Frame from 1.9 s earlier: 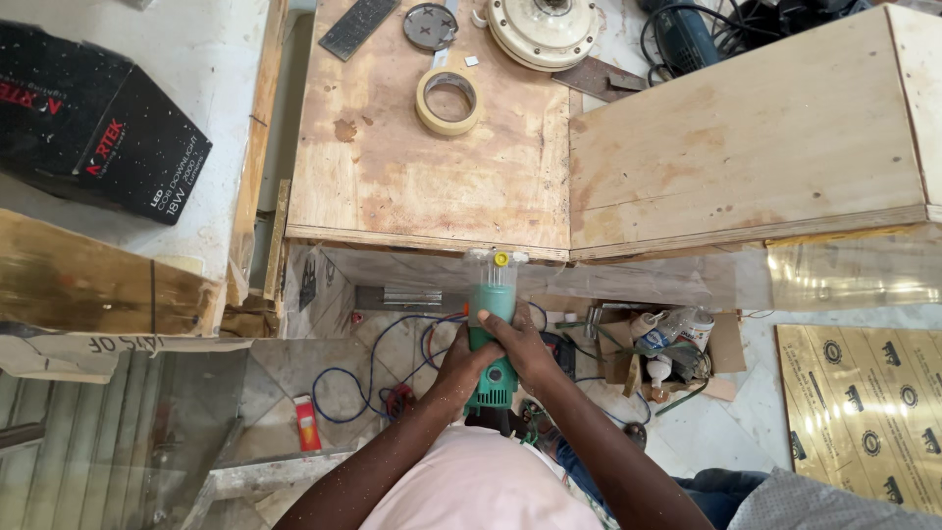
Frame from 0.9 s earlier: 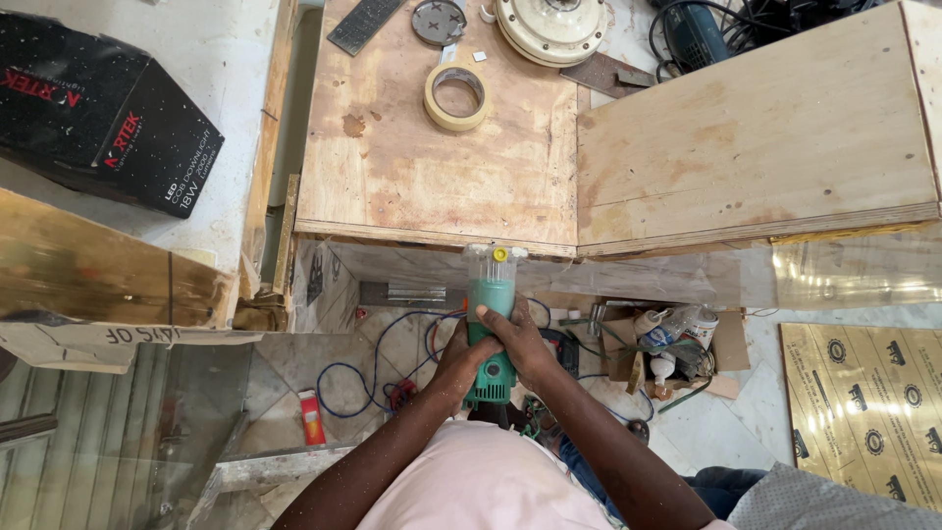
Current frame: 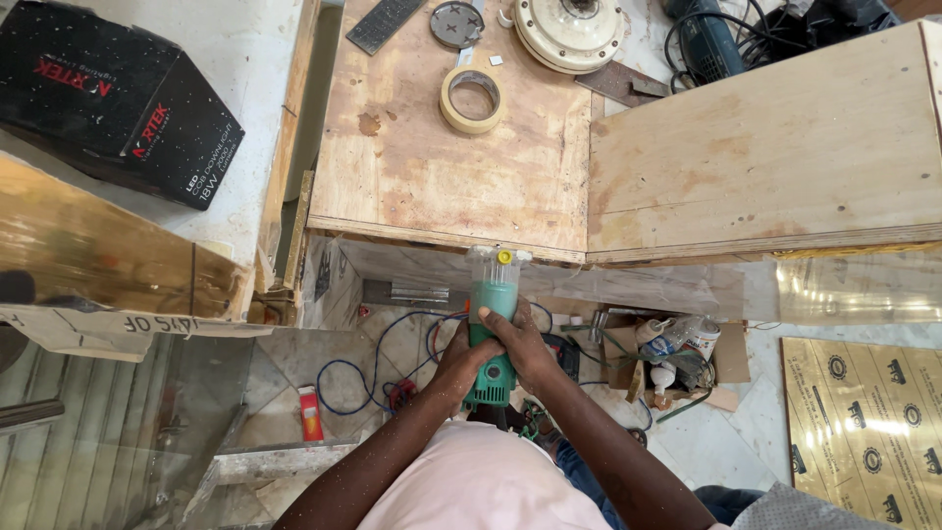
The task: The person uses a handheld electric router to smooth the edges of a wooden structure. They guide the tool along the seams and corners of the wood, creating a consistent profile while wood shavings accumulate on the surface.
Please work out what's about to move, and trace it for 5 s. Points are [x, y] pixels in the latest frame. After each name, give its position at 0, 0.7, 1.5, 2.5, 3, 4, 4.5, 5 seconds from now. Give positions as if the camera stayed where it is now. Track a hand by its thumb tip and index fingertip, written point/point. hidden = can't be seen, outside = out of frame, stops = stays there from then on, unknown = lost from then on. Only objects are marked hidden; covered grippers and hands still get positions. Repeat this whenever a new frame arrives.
left hand: [501, 345]/[493, 320] [498, 346]/[490, 321] [496, 345]/[483, 314] [494, 345]/[482, 317] [491, 346]/[482, 321] [487, 347]/[480, 323] stops
right hand: [487, 310]/[497, 296] [484, 309]/[494, 296] [481, 309]/[492, 297] [478, 311]/[490, 297] [477, 311]/[484, 296] [474, 313]/[484, 297] [470, 311]/[477, 298] [470, 310]/[478, 300]

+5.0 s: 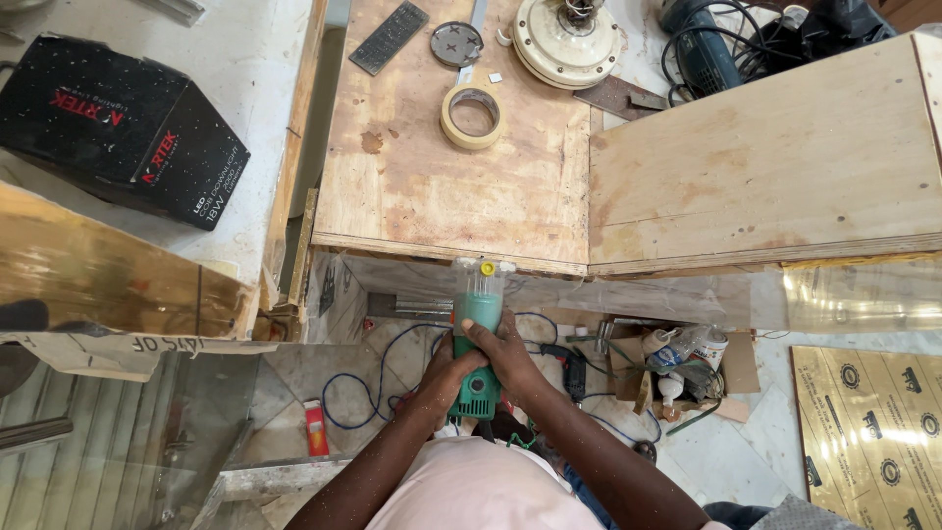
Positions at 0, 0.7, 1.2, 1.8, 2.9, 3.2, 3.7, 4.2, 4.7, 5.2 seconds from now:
green handheld trim router: [477, 336] [479, 334] [477, 334] [472, 335] [456, 341] [455, 342] [450, 339] stops
left hand: [483, 357]/[477, 334] [485, 355]/[481, 334] [482, 356]/[476, 333] [478, 356]/[473, 334] [461, 361]/[457, 335] [458, 363]/[454, 335] [453, 360]/[450, 334] [456, 356]/[451, 330] stops
right hand: [470, 322]/[478, 312] [471, 321]/[478, 309] [468, 319]/[479, 308] [465, 320]/[474, 308] [448, 329]/[458, 314] [445, 328]/[456, 316] [441, 326]/[451, 316] [441, 322]/[454, 310] stops

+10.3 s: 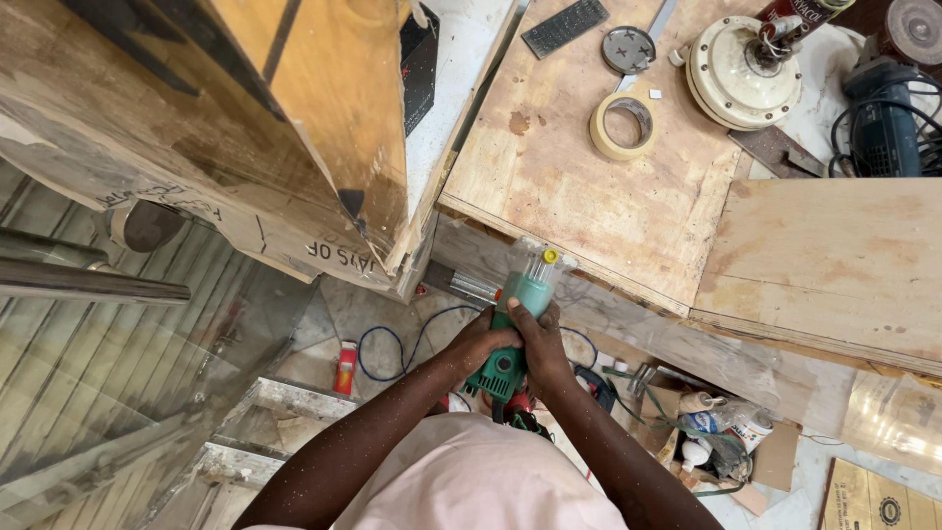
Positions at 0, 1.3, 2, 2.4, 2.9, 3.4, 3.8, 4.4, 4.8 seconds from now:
left hand: [518, 340]/[518, 317] [512, 337]/[514, 313] [507, 335]/[510, 315] [506, 335]/[510, 313] [505, 335]/[507, 314] stops
right hand: [516, 301]/[526, 296] [510, 300]/[511, 296] [507, 297]/[518, 298] [507, 296]/[518, 296] [505, 296]/[517, 296] [503, 295]/[516, 297] stops

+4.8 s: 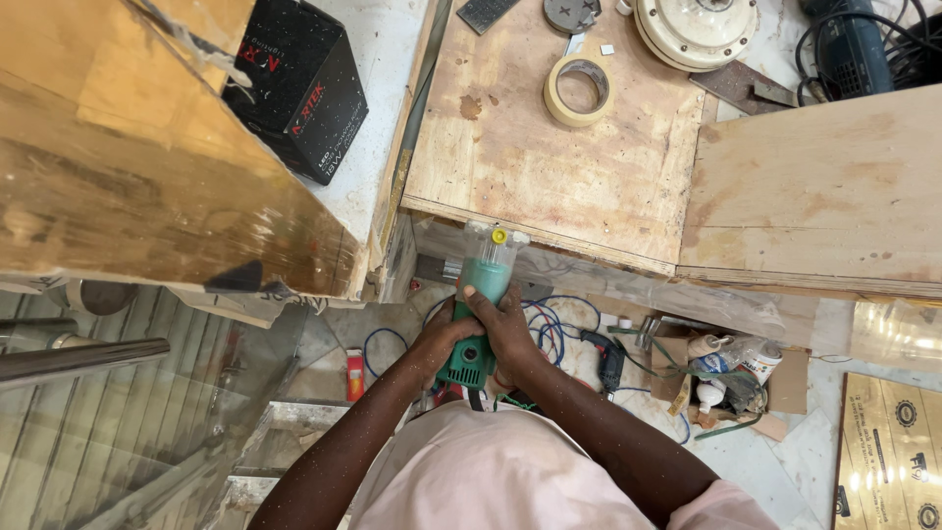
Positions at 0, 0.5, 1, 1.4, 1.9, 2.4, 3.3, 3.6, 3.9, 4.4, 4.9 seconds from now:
green handheld trim router: [481, 303] [478, 304] [472, 305] [470, 303] [467, 302] [463, 301] stops
left hand: [479, 327]/[482, 305] [477, 326]/[480, 306] [471, 324]/[476, 303] [469, 324]/[467, 298] [465, 325]/[463, 296] [461, 323]/[460, 296] [460, 323]/[464, 301] [458, 323]/[463, 303] [455, 323]/[461, 304] [456, 322]/[460, 305] [455, 322]/[464, 315]
right hand: [470, 290]/[487, 285] [467, 290]/[484, 287] [462, 289]/[479, 283] [461, 289]/[473, 282] [455, 289]/[468, 281] [452, 287]/[466, 281] stops

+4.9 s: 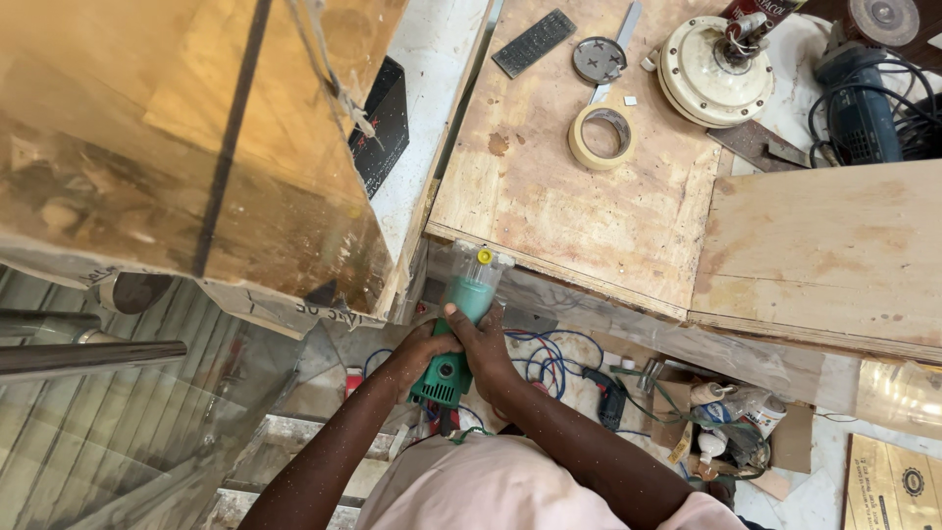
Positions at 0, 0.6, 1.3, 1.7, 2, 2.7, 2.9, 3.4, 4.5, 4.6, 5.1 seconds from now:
left hand: [457, 343]/[466, 337] [455, 343]/[464, 340] [455, 346]/[464, 340] [457, 345]/[463, 341] [466, 406]/[425, 337] [479, 396]/[427, 346] [477, 395]/[426, 345] [476, 392]/[423, 341] [473, 390]/[421, 341] [472, 391]/[420, 341] [465, 392]/[416, 344]
right hand: [452, 307]/[473, 298] [449, 307]/[472, 298] [448, 311]/[463, 303] [449, 307]/[449, 312] [454, 306]/[464, 305] [456, 318]/[462, 311] [455, 319]/[458, 311] [451, 312]/[450, 310] [450, 308]/[448, 307] stops

